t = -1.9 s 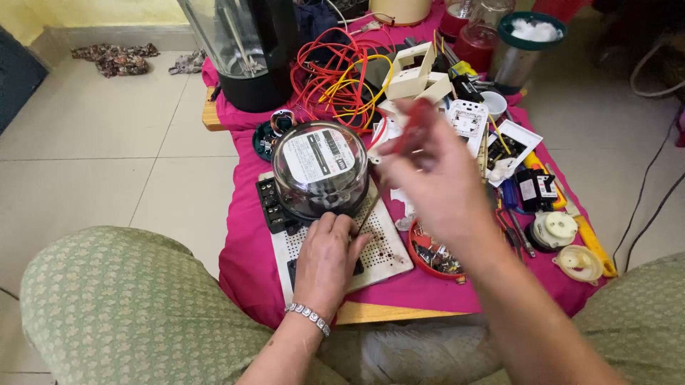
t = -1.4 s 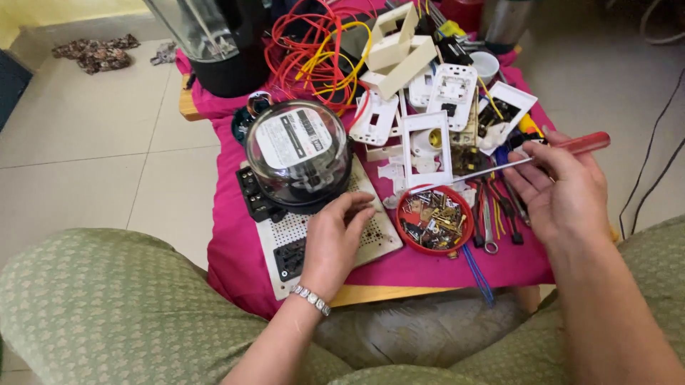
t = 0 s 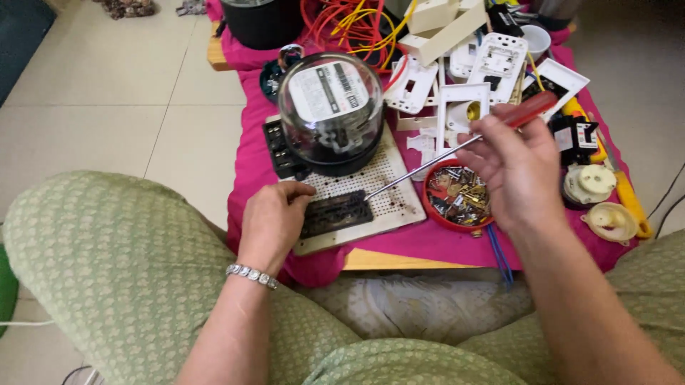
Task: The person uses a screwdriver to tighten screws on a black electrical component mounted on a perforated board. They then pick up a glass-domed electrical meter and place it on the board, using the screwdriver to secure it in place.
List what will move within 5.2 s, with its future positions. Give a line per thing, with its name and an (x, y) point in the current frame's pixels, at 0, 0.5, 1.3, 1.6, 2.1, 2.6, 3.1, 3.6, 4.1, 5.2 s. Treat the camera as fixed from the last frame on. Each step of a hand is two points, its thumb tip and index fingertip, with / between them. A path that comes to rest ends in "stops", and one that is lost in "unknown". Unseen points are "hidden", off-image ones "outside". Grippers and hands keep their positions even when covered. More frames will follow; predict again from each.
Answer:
red-handled screwdriver: (484, 134) (361, 145) (317, 149) (319, 149) (324, 147) (306, 146) (300, 137) (263, 136) (267, 157) (278, 147)
left hand: (303, 199)/(310, 194) (288, 217)/(297, 205) (289, 220)/(299, 205) (287, 222)/(297, 205) (287, 223)/(297, 204) (283, 209)/(293, 190) (303, 195)/(309, 177) (301, 196)/(300, 184) stops
right hand: (491, 123)/(499, 108) (351, 144)/(361, 114) (305, 159)/(310, 126) (307, 157)/(311, 124) (312, 151)/(317, 119) (297, 164)/(292, 125) (288, 165)/(282, 114) (249, 60)/(273, 133) (260, 29)/(258, 95) (252, 72)/(248, 73)

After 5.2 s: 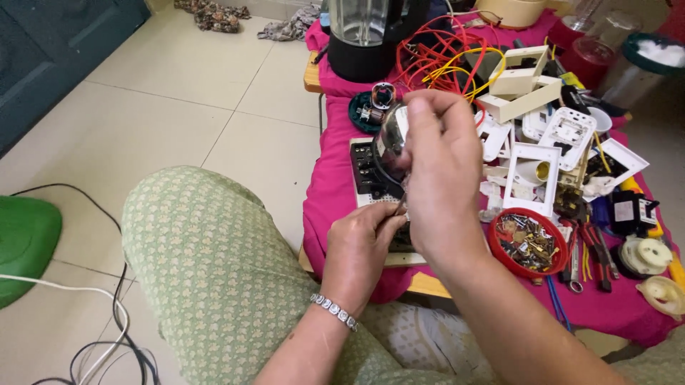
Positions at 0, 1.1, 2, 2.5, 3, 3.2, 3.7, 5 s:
red-handled screwdriver: (417, 171) (417, 167) (429, 159) (417, 153) (412, 163) (414, 167) (407, 156) (410, 163)
left hand: (400, 222)/(398, 209) (396, 230)/(396, 212) (400, 230)/(391, 226) (390, 227)/(391, 213) (392, 232)/(383, 228) (395, 234)/(385, 230) (391, 230)/(384, 226) (374, 255)/(371, 239)
right hand: (422, 105)/(408, 104) (408, 118)/(403, 113) (407, 127)/(407, 121) (393, 161)/(416, 139) (383, 172)/(396, 162) (394, 185)/(378, 136) (395, 178)/(390, 143) (389, 183)/(392, 165)

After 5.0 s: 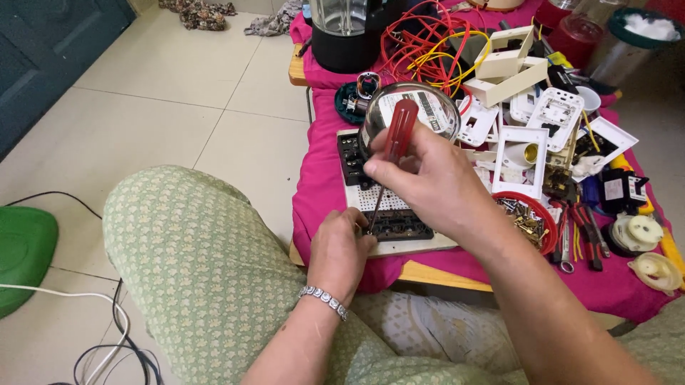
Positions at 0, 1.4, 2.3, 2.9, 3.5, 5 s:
red-handled screwdriver: (394, 150) (640, 186) (638, 204) (636, 203) (621, 202) (492, 249)
left hand: (367, 245)/(364, 229) (488, 237)/(487, 233) (509, 271)/(490, 264) (481, 294)/(482, 289) (488, 316)/(489, 315) (429, 280)/(430, 273)
right hand: (375, 171)/(377, 154) (650, 159)/(655, 147) (654, 180)/(651, 171) (647, 181)/(646, 171) (630, 179)/(630, 169) (447, 250)/(444, 244)

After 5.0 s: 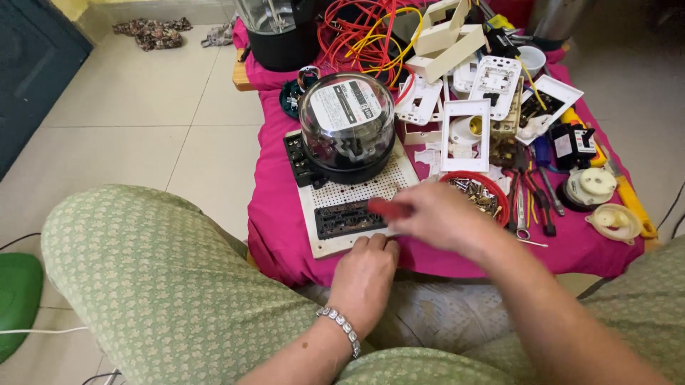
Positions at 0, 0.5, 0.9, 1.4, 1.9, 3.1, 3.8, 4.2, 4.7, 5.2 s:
red-handled screwdriver: (439, 221) (436, 227) (421, 224) (435, 229) (440, 234) (452, 233) (446, 212) (462, 135) (464, 113) (459, 127)
left hand: (386, 261)/(387, 254) (385, 258)/(385, 256) (381, 260)/(386, 252) (381, 250)/(386, 251) (381, 248)/(385, 250) (404, 285)/(407, 277) (437, 282)/(431, 276) (355, 192)/(356, 184) (311, 198)/(313, 192) (349, 218)/(326, 198)
right hand: (396, 229)/(395, 224) (399, 231)/(396, 222) (386, 227)/(379, 203) (399, 241)/(386, 214) (404, 235)/(387, 219) (399, 238)/(406, 187) (400, 213)/(406, 208) (435, 105)/(436, 113) (481, 70)/(450, 100) (476, 91)/(446, 121)

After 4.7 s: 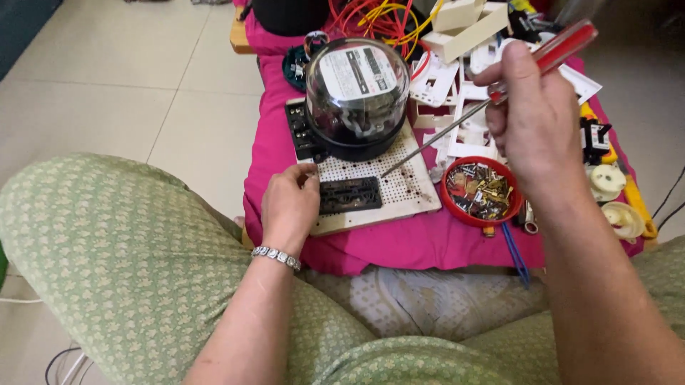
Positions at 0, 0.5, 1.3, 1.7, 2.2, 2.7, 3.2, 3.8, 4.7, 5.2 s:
red-handled screwdriver: (495, 98) (487, 114) (679, 91) (613, 157) (547, 183) (563, 173) (560, 143) (561, 143) (559, 182) (533, 194)
black rectangular terminal block: (347, 196) (346, 195) (408, 166) (487, 126) (498, 152) (572, 110) (577, 95) (562, 99) stops
left hand: (311, 179)/(313, 172) (351, 203)/(327, 180) (385, 161)/(407, 181) (443, 118)/(499, 141) (487, 167)/(472, 128) (411, 181)/(411, 164) (401, 186)/(403, 172) (400, 186)/(402, 172) (417, 218)/(419, 194) (420, 220)/(415, 212)
right hand: (525, 48)/(478, 81) (513, 74)/(470, 106) outside/(683, 80) (607, 98)/(611, 110) (526, 128)/(519, 141) (607, 117)/(594, 113) (586, 102)/(579, 104) (573, 105)/(581, 103) (594, 130)/(569, 141) (501, 187)/(509, 176)

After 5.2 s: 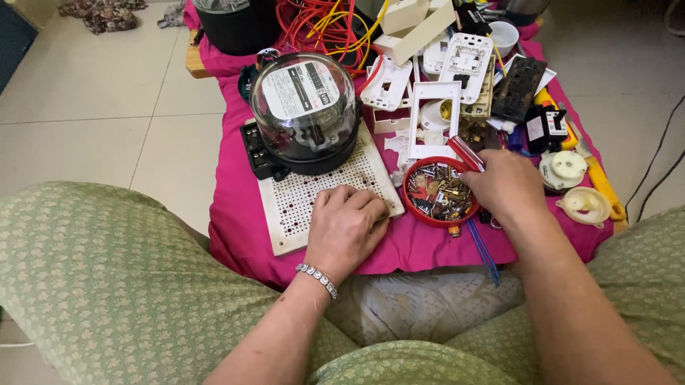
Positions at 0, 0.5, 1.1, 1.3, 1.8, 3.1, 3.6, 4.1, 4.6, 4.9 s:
red-handled screwdriver: (498, 182) (502, 176) (495, 173) (475, 172) (418, 173) (399, 169) (404, 174) (404, 175) (508, 145) (508, 169)
glass-domed electric meter: (305, 112) (305, 112) (305, 112) (305, 112) (311, 107) (315, 102) (320, 106) (323, 106) (313, 112) (310, 114)
left hand: (388, 221)/(381, 214) (388, 215)/(376, 216) (382, 218)/(375, 213) (347, 178)/(348, 175) (255, 140)/(247, 146) (248, 118)/(253, 135) (261, 108)/(256, 143) (255, 109)/(256, 138) (247, 131)/(265, 138) (248, 135)/(269, 139)
right hand: (467, 178)/(474, 166) (480, 169)/(485, 164) (464, 163)/(474, 155) (444, 164)/(454, 159) (378, 149)/(386, 151) (365, 152)/(373, 151) (370, 150)/(377, 148) (372, 150)/(377, 148) (477, 139)/(493, 138) (473, 162)/(490, 163)

